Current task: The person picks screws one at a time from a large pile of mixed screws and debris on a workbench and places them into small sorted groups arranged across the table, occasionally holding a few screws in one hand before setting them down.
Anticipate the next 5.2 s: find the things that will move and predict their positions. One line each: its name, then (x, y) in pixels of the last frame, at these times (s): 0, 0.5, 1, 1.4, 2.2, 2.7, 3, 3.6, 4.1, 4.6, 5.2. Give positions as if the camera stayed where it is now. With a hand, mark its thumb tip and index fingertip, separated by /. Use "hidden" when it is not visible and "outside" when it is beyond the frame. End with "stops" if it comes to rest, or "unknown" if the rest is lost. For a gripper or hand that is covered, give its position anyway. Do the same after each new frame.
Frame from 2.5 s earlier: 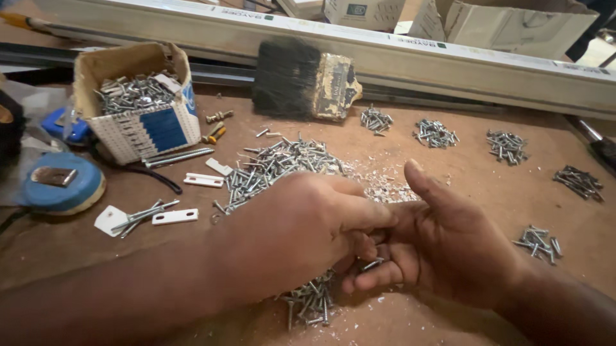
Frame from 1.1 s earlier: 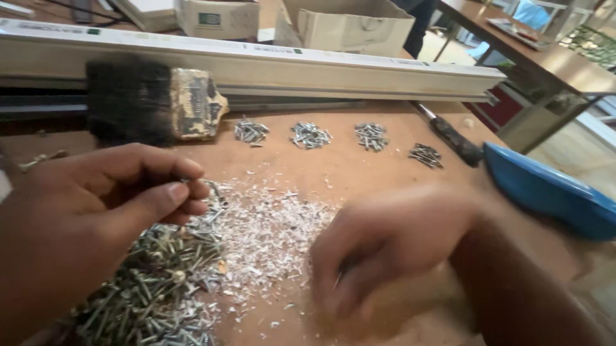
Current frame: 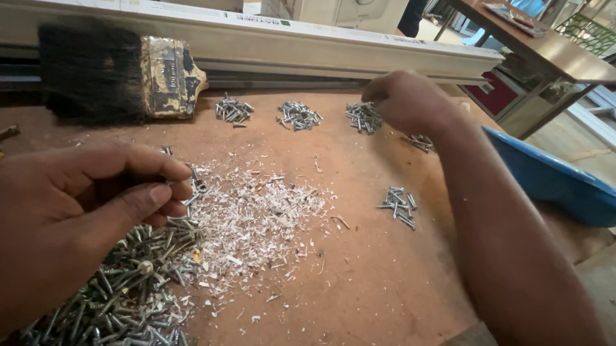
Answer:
short silver screw: hidden hidden hidden (394, 193) (379, 177) stops
left hand: (157, 188)/(178, 173) (182, 190)/(185, 166) (392, 194)/(394, 190) (409, 187)/(414, 180) (345, 178)/(341, 155) (39, 157)/(78, 123) outside/(18, 201) (33, 237)/(45, 221) (62, 230)/(86, 195) (52, 233)/(86, 203) (50, 236)/(95, 200)
right hand: (383, 104)/(365, 97) (407, 107)/(380, 93) (454, 123)/(435, 114) (455, 133)/(435, 123) (419, 146)/(415, 131) (425, 128)/(425, 124) (343, 112)/(340, 108) (204, 230)/(189, 222) (168, 251)/(133, 222) (277, 168)/(263, 167) (268, 151)/(264, 146)

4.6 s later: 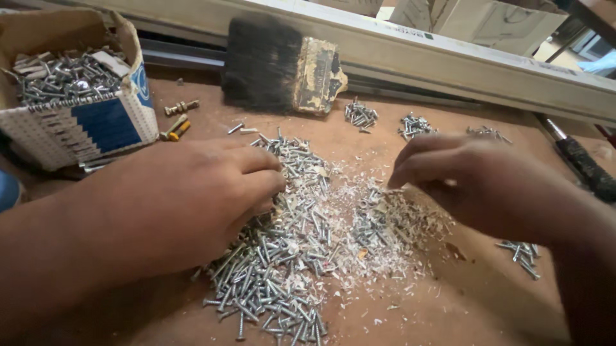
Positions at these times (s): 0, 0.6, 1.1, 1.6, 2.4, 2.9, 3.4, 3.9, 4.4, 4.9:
few small silver screws: hidden hidden hidden hidden hidden hidden hidden hidden (444, 178) (433, 187)
right hand: (415, 195)/(396, 188) (406, 175)/(398, 168) (401, 184)/(400, 179) (397, 186)/(397, 185) (400, 183)/(400, 178) (406, 184)/(403, 177) (427, 178)/(427, 170) (407, 186)/(420, 182) (419, 204)/(420, 194) (403, 204)/(408, 202)

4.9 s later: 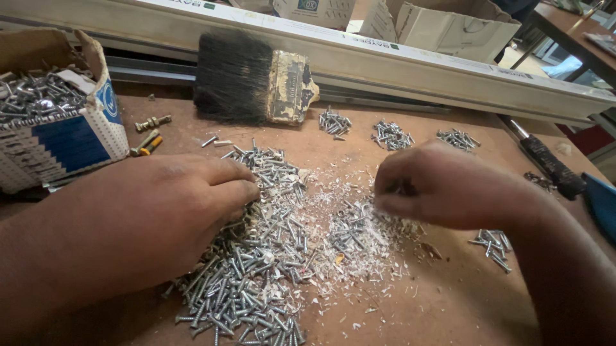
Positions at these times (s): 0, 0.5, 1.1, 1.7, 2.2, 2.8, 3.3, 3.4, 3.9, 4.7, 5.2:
few small silver screws: (406, 187) hidden hidden hidden hidden hidden (436, 152) (429, 154) (413, 142) (340, 114) (345, 119)
left hand: (207, 221)/(245, 196) (205, 225)/(243, 197) (206, 223)/(245, 196) (207, 223)/(248, 197) (214, 230)/(250, 195) (225, 224)/(247, 202) (215, 218)/(250, 200) (211, 214)/(251, 197) (225, 223)/(254, 196) (218, 230)/(233, 210) (204, 229)/(227, 213)
right hand: (379, 206)/(384, 204) (385, 224)/(376, 212) (396, 212)/(394, 204) (402, 182)/(408, 190) (444, 171)/(435, 172) (501, 170)/(486, 166) (445, 136)/(426, 137) (443, 135)/(422, 136) (419, 144)/(411, 131) (347, 108)/(341, 104) (345, 121)/(330, 112)

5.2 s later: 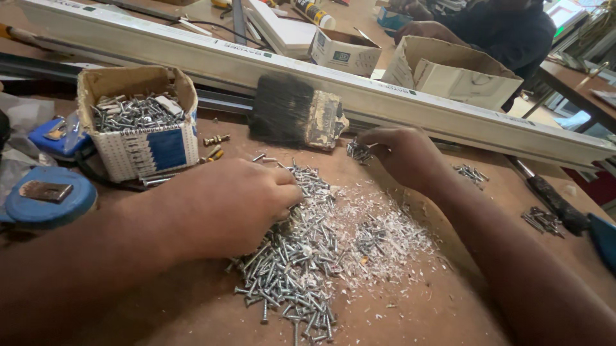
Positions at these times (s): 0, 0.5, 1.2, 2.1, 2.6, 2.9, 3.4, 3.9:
left hand: (262, 219)/(279, 209) (264, 225)/(277, 213) (259, 222)/(279, 211) (249, 241)/(273, 227) (255, 223)/(277, 206) (261, 218)/(285, 198) (294, 224)/(295, 216) (285, 231)/(302, 214)
right hand: (371, 148)/(358, 141) (457, 102)/(446, 100) outside outside outside outside (436, 267)/(420, 256) (389, 209)/(380, 201)

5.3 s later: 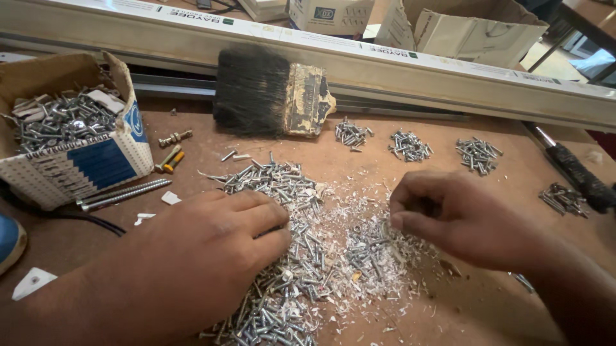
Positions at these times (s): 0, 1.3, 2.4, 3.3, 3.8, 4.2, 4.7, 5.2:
pinch of silver screws: hidden (457, 152) (511, 152) (417, 149) (367, 122) hidden hidden hidden
left hand: (254, 273)/(269, 254) (254, 280)/(277, 241) (241, 271)/(269, 238) (249, 272)/(270, 252) (254, 270)/(266, 255) (246, 284)/(259, 261) (257, 279)/(275, 246) (255, 278)/(272, 253)
right hand: (387, 224)/(396, 225) (466, 151)/(454, 139) (527, 145)/(492, 136) (427, 157)/(421, 147) (379, 128)/(376, 118) (391, 138)/(387, 131) (390, 240)/(384, 231) (391, 252)/(376, 230)

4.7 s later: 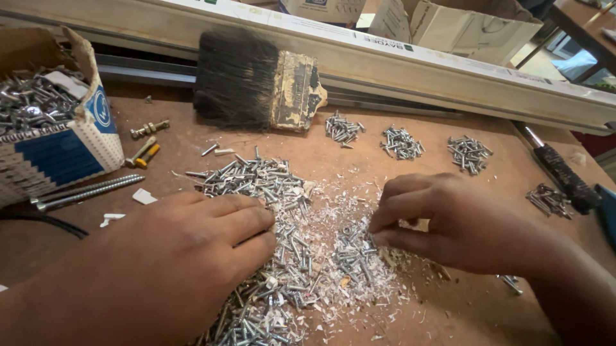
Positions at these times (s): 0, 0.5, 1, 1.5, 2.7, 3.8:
thin silver screw: hidden hidden hidden (364, 265) (450, 152) (479, 151)
left hand: (236, 289)/(256, 252) (234, 287)/(254, 259) (227, 293)/(249, 261) (228, 284)/(253, 256) (230, 293)/(258, 245) (226, 288)/(249, 239)
right hand: (378, 245)/(373, 234) (379, 258)/(364, 233) (423, 217)/(428, 210) (366, 276)/(357, 255) (452, 143)/(454, 146) (485, 146)/(484, 142)

